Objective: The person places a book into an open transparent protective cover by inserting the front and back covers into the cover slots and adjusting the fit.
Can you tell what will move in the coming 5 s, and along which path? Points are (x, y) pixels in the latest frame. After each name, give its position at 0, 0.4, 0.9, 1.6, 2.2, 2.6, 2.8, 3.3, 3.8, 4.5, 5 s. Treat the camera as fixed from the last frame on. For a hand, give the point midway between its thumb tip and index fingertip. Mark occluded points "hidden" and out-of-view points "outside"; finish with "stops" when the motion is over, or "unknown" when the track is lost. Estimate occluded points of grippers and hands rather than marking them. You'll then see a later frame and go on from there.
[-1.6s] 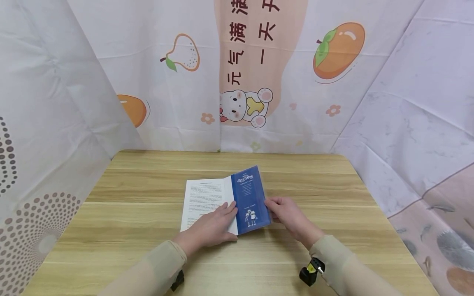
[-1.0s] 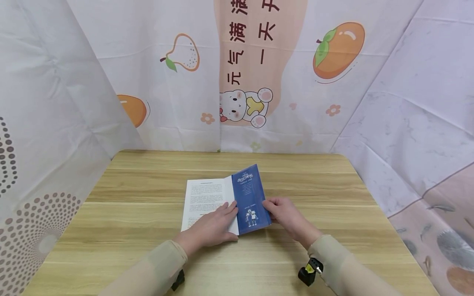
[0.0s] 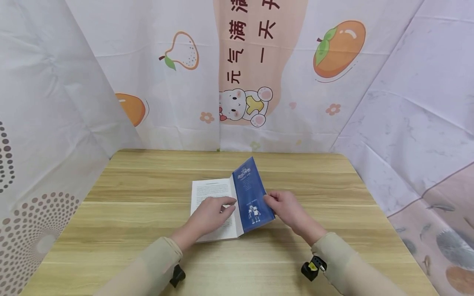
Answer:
blue paperback book in a clear protective cover: (234, 206) (231, 207) (222, 207) (220, 207) (217, 208) stops
left hand: (239, 207) (249, 202) (242, 192) (219, 197) (210, 202) (203, 203) (200, 202) (200, 199) (201, 204) (203, 205) (209, 204)
right hand: (267, 202) (264, 205) (241, 205) (233, 228) (234, 233) (233, 238) (233, 240) (233, 239) (234, 238) (245, 214) (238, 216)

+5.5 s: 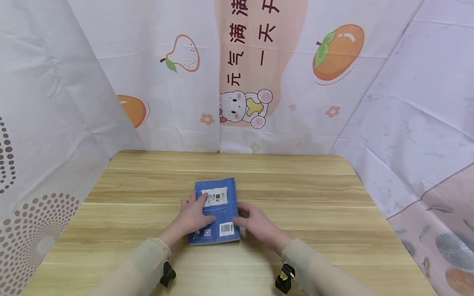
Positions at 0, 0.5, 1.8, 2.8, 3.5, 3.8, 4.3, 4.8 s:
blue paperback book in a clear protective cover: (217, 210) (219, 210) (227, 204) (232, 196) (232, 191) (230, 196) stops
left hand: (214, 207) (218, 207) (226, 199) (231, 189) (232, 183) (232, 184) (230, 192) (229, 193)
right hand: (237, 212) (241, 213) (246, 205) (246, 194) (237, 195) (234, 198) (236, 198) (239, 197)

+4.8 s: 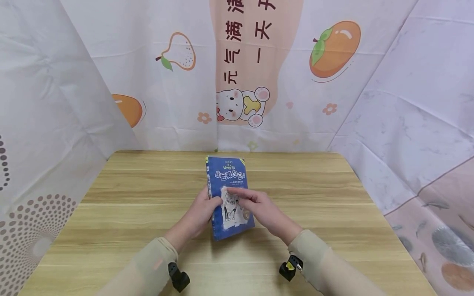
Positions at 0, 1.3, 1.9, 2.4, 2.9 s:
blue paperback book in a clear protective cover: (230, 196) (229, 194) (236, 194) (238, 199) (238, 200)
left hand: (227, 192) (220, 189) (218, 189) (234, 210) (233, 219)
right hand: (237, 196) (247, 196) (252, 200) stops

